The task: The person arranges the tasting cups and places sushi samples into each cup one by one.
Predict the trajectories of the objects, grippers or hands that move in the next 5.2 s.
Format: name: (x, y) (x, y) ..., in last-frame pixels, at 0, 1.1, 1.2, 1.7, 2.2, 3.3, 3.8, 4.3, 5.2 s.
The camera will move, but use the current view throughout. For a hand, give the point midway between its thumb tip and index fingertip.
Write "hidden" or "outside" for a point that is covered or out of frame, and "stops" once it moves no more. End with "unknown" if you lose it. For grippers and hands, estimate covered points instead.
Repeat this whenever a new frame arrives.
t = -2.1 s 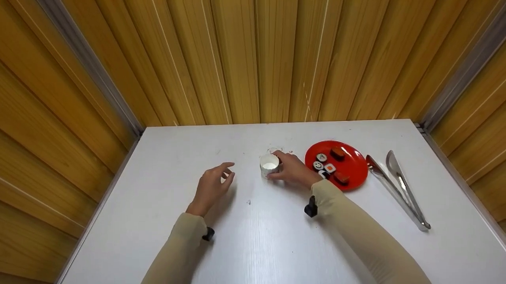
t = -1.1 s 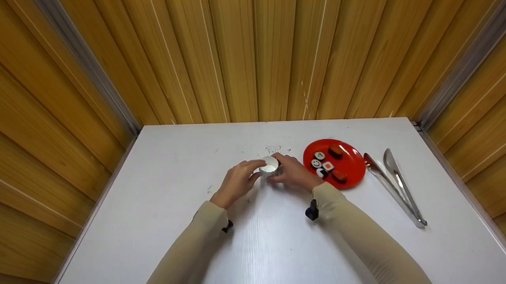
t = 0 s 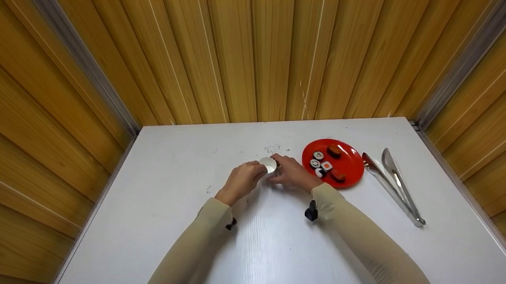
white patterned paper cup: (267, 165) (246, 154) (240, 155) (215, 155) (200, 160) (192, 166) (191, 166) (191, 166) hidden
left hand: (269, 176) (249, 163) (243, 162) (220, 163) (205, 169) (198, 174) (197, 175) (197, 175) (213, 165)

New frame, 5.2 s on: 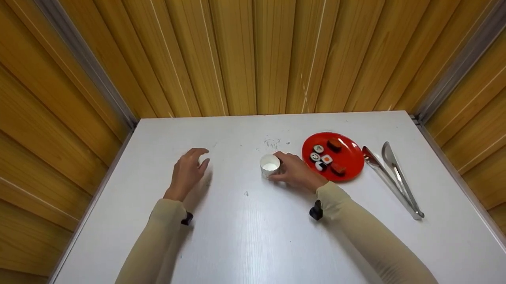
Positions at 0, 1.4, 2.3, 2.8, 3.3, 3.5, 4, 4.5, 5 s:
stack of white patterned paper cups: (270, 166) (276, 172) (277, 173) stops
white patterned paper cup: hidden hidden hidden (277, 171) (277, 171) (277, 171) (278, 171) (278, 168) (274, 156)
left hand: (212, 158) (257, 166) (279, 178) (279, 182) (279, 183) (279, 183) (279, 183) (280, 180) (277, 168)
right hand: (273, 172) (279, 178) (281, 180) stops

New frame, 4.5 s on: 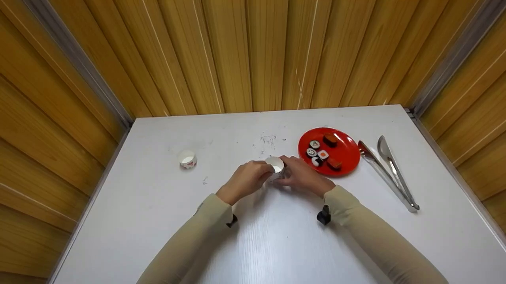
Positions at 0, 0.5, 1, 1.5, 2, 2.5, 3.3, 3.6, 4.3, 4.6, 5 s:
stack of white patterned paper cups: (274, 172) (275, 172) (275, 172) (276, 173) (278, 173) (280, 174) (282, 176) stops
white patterned paper cup: (274, 165) (270, 152) (254, 148) (242, 150) (233, 152) (230, 154) (228, 155) stops
left hand: (276, 177) (273, 164) (258, 159) (245, 161) (238, 162) (235, 164) (232, 165) (232, 166) (232, 164) (233, 164) (242, 159)
right hand: (278, 176) (279, 176) (280, 178) (281, 178) (282, 179) (284, 180) (287, 181) stops

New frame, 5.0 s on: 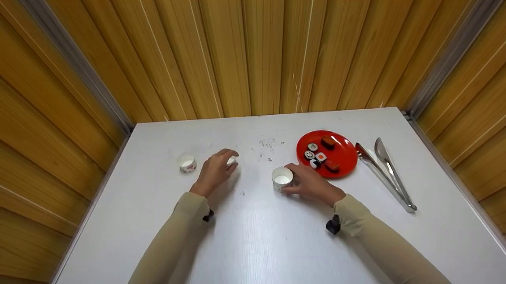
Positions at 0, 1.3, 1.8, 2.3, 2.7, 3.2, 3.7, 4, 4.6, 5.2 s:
white patterned paper cup: hidden hidden hidden (284, 177) (285, 177) (285, 177) (285, 178) (284, 176) (282, 163) (274, 151)
left hand: (241, 163) (284, 183) (286, 187) (285, 189) (285, 190) (285, 190) (285, 190) (285, 189) (285, 175) (278, 160)

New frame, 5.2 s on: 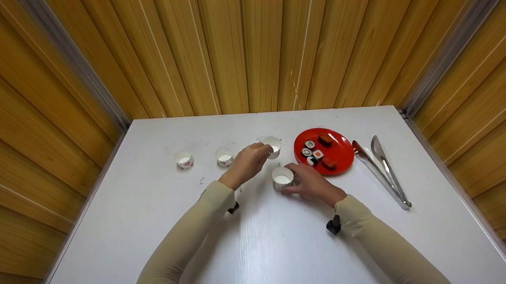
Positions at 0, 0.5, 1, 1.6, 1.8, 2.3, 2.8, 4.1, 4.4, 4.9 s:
left hand: (275, 157) (271, 152) (271, 153) (269, 154) (268, 155) (268, 156) (272, 151) (286, 176) (287, 182) (286, 190)

